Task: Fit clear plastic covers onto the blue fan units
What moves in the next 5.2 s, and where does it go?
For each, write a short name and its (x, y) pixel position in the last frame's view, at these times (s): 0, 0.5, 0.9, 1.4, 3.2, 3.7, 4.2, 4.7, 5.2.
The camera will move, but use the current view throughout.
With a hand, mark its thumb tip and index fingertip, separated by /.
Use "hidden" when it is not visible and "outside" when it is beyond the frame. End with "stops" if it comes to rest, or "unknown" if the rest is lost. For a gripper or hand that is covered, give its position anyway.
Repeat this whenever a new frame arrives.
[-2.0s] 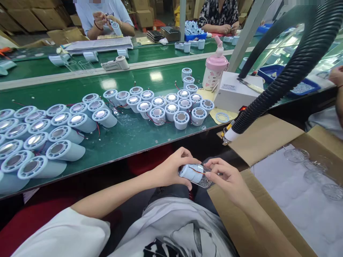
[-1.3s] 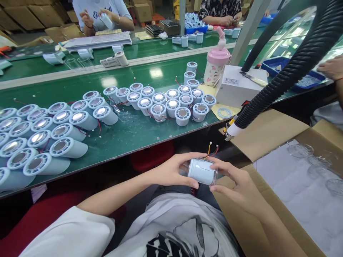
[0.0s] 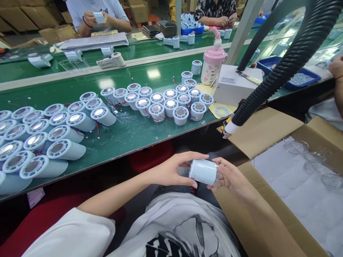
blue fan unit: (204, 172) (204, 172) (212, 153) (213, 153) hidden (180, 68) stops
clear plastic cover: (207, 173) (206, 173) (214, 155) (215, 154) hidden (167, 70) stops
blue fan unit: hidden hidden hidden hidden hidden (112, 121) (156, 147) (191, 165) (194, 164)
clear plastic cover: hidden hidden hidden hidden hidden hidden (203, 172) (209, 165) (203, 171)
left hand: (199, 190)/(209, 158) (197, 192)/(209, 158) (209, 161)/(215, 138) (210, 166)/(220, 142) unknown
right hand: (216, 164)/(211, 167) (215, 158)/(205, 174) (220, 146)/(207, 152) (223, 144)/(212, 155) unknown

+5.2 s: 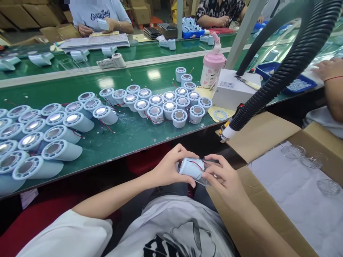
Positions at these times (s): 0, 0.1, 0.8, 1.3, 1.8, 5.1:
blue fan unit: (191, 168) (193, 170) (200, 172) (202, 175) (202, 177) (159, 69)
clear plastic cover: (201, 175) (201, 175) (204, 173) (206, 176) (205, 178) (160, 71)
left hand: (198, 189)/(199, 160) (197, 191)/(201, 162) (198, 189)/(204, 157) (198, 196)/(210, 161) (198, 197)/(210, 162) outside/(12, 158)
right hand: (205, 172)/(205, 181) (206, 172)/(209, 183) (210, 185)/(208, 169) (214, 184)/(212, 167) (216, 171)/(209, 170) unknown

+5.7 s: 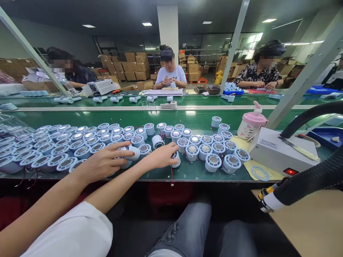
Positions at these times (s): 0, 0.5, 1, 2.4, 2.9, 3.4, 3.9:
blue fan unit: (175, 159) (212, 222) (227, 228) (242, 244) (243, 246) (243, 247) (242, 243)
clear plastic cover: hidden (258, 256) (248, 245) (248, 249) (247, 250) (248, 252) (246, 247)
left hand: (125, 163)/(127, 165) (167, 162)/(172, 159) (240, 243)/(238, 230) outside/(257, 228) outside/(256, 231) outside/(256, 234) outside/(250, 226)

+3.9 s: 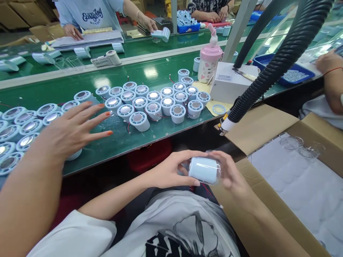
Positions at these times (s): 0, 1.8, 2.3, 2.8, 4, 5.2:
blue fan unit: (203, 170) (146, 52) stops
clear plastic cover: (206, 171) (147, 56) stops
blue fan unit: (139, 121) (139, 121) (137, 123) (175, 155) (204, 169) (208, 173)

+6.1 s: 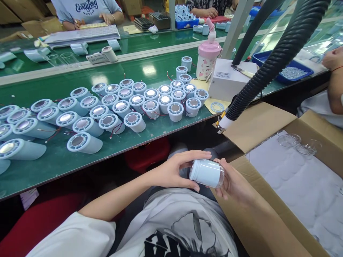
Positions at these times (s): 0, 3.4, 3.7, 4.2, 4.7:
blue fan unit: (206, 173) (158, 63) stops
clear plastic cover: (209, 174) (158, 65) stops
blue fan unit: hidden (167, 160) (178, 174) (192, 170) (196, 168)
clear plastic cover: hidden (220, 173) (201, 158) (200, 172) (200, 168)
left hand: (200, 197)/(213, 158) (168, 141)/(175, 157) (191, 168)/(190, 171) (194, 190)/(201, 159) (195, 186)/(201, 154)
right hand: (219, 157)/(209, 171) (216, 180)/(211, 163) (201, 164)/(191, 159) (207, 159)/(211, 171) (206, 180)/(204, 165)

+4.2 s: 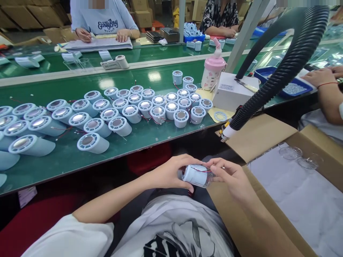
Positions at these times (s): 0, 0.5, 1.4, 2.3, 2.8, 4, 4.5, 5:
blue fan unit: (196, 176) (199, 173) (201, 177) (203, 179) (202, 176) (178, 55) (143, 62) (143, 62)
clear plastic cover: (203, 178) (203, 174) (205, 177) (207, 180) (205, 176) (179, 55) (143, 60) (143, 60)
blue fan unit: (120, 126) (120, 126) (120, 126) (120, 126) (120, 126) (120, 126) (120, 126) (139, 137)
left hand: (197, 195)/(205, 165) (198, 191)/(205, 160) (196, 199)/(209, 163) (197, 199)/(211, 167) (200, 190)/(207, 161) (212, 53)/(211, 54) (131, 104)/(109, 110) (138, 134)/(142, 132)
right hand: (211, 165)/(214, 177) (209, 186)/(208, 171) (215, 174)/(210, 168) (213, 163)/(206, 186) (211, 190)/(209, 174) unknown

